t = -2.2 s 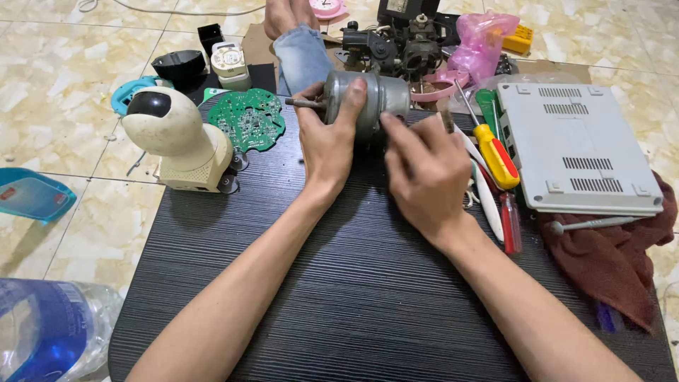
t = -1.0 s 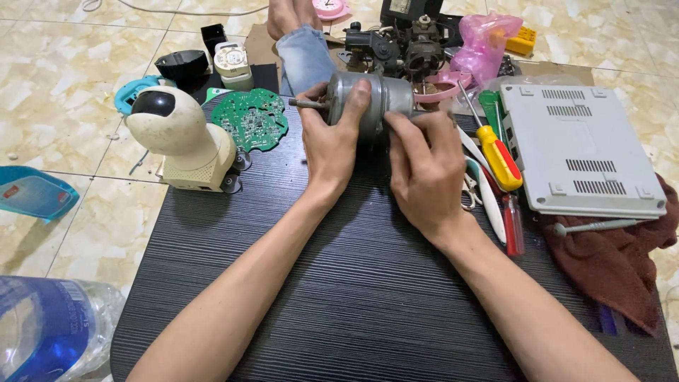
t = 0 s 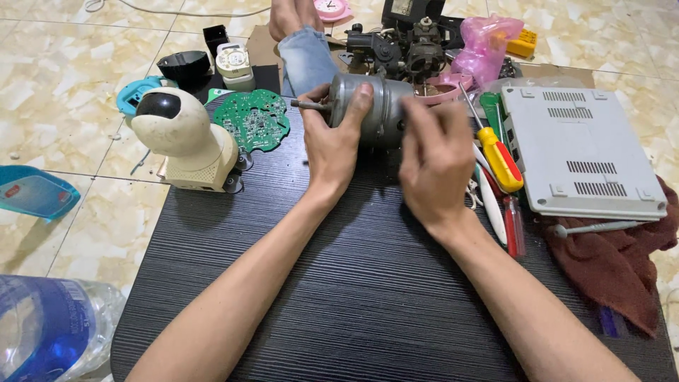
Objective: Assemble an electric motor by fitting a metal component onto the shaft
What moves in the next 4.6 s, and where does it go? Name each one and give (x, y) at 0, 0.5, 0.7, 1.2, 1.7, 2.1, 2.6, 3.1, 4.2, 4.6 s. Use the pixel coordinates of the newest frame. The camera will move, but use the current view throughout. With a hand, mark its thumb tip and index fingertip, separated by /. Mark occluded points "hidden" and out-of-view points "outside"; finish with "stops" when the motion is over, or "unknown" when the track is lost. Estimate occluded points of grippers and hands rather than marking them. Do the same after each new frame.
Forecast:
right hand: (411, 116)/(399, 99) (401, 128)/(388, 110) (397, 132)/(387, 116) (410, 121)/(404, 108) (416, 117)/(411, 103) (403, 123)/(398, 112) (410, 124)/(404, 114) (417, 116)/(408, 103) (409, 126)/(399, 110) (402, 133)/(391, 115)

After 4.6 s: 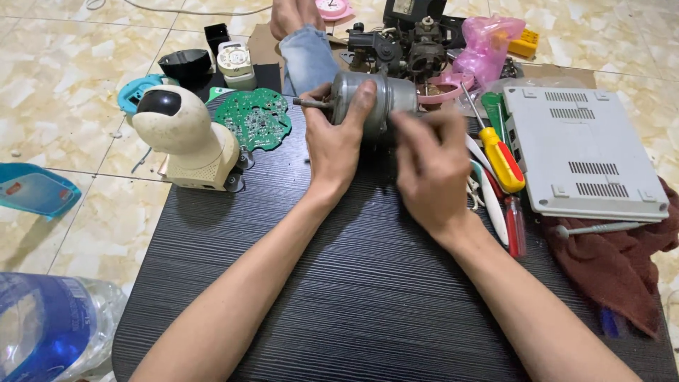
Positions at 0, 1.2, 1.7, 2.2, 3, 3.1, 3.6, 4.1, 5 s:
right hand: (403, 131)/(392, 113) (415, 124)/(401, 106) (393, 130)/(385, 113) (403, 127)/(391, 109) (413, 120)/(403, 103) (395, 132)/(386, 115) (404, 132)/(393, 112) (410, 122)/(404, 107) (394, 137)/(385, 117)

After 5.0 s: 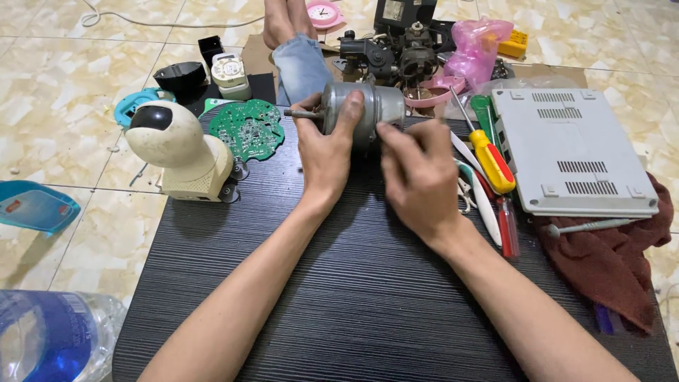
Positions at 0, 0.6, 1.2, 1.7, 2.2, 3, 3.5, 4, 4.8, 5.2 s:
left hand: (365, 95)/(323, 95) (370, 96)/(326, 95) (370, 97)/(329, 92) (372, 95)/(329, 91) (369, 94)/(326, 91) (363, 91)/(335, 88) stops
right hand: (387, 143)/(377, 125) (416, 120)/(406, 108) (399, 131)/(386, 115) (387, 138)/(376, 122) (393, 140)/(383, 123) (406, 128)/(403, 112) (405, 139)/(403, 121) (407, 139)/(402, 111) (403, 131)/(404, 102) (402, 133)/(398, 105)

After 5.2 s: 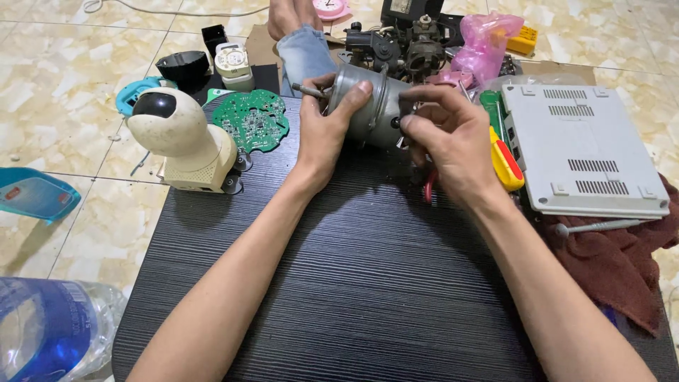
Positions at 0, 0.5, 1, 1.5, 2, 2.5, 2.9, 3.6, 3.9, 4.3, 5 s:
small dark sandpaper piece: (405, 107) (408, 105) (413, 94) (411, 99) (407, 111) (408, 107) (401, 106) (398, 102) (401, 104) hidden hidden
right hand: (407, 126)/(404, 96) (409, 124)/(409, 97) (414, 109)/(417, 81) (413, 116)/(416, 88) (410, 130)/(410, 100) (414, 123)/(408, 95) (412, 118)/(400, 94) (404, 111)/(403, 78) (409, 116)/(407, 75) (402, 105)/(411, 70) (403, 102)/(405, 76)

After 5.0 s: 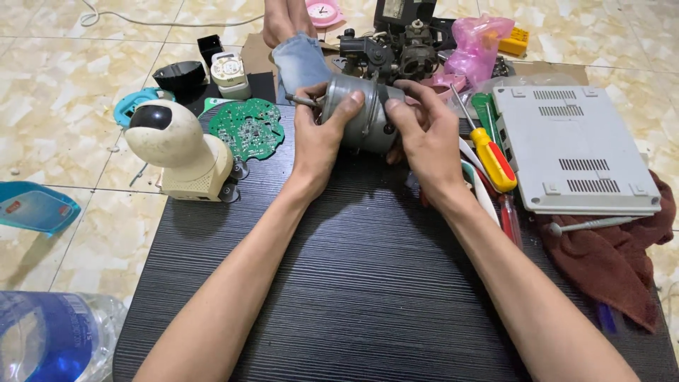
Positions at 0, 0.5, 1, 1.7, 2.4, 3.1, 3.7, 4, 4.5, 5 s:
right hand: (394, 107)/(396, 81) (399, 118)/(396, 80) (398, 107)/(397, 80) (396, 112)/(395, 81) (398, 117)/(408, 81) (400, 123)/(388, 82) (392, 117)/(397, 99) (389, 111)/(393, 93) (381, 119)/(391, 108) (381, 131)/(391, 127)

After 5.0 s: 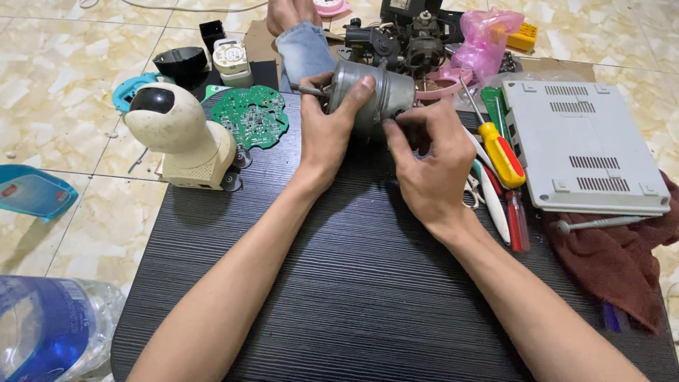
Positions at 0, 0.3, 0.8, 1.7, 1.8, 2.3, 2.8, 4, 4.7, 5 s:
left hand: (365, 87)/(339, 75) (366, 87)/(338, 77) (377, 82)/(330, 80) (382, 86)/(329, 85) (382, 86)/(329, 85) (381, 86)/(328, 85) (381, 83)/(331, 84) stops
right hand: (391, 124)/(402, 120) (389, 128)/(396, 112) (391, 131)/(390, 116) (403, 120)/(396, 108) (404, 118)/(399, 104) (391, 130)/(388, 120) (399, 118)/(398, 109) (392, 127)/(386, 114) (402, 114)/(398, 101) (400, 116)/(393, 101)

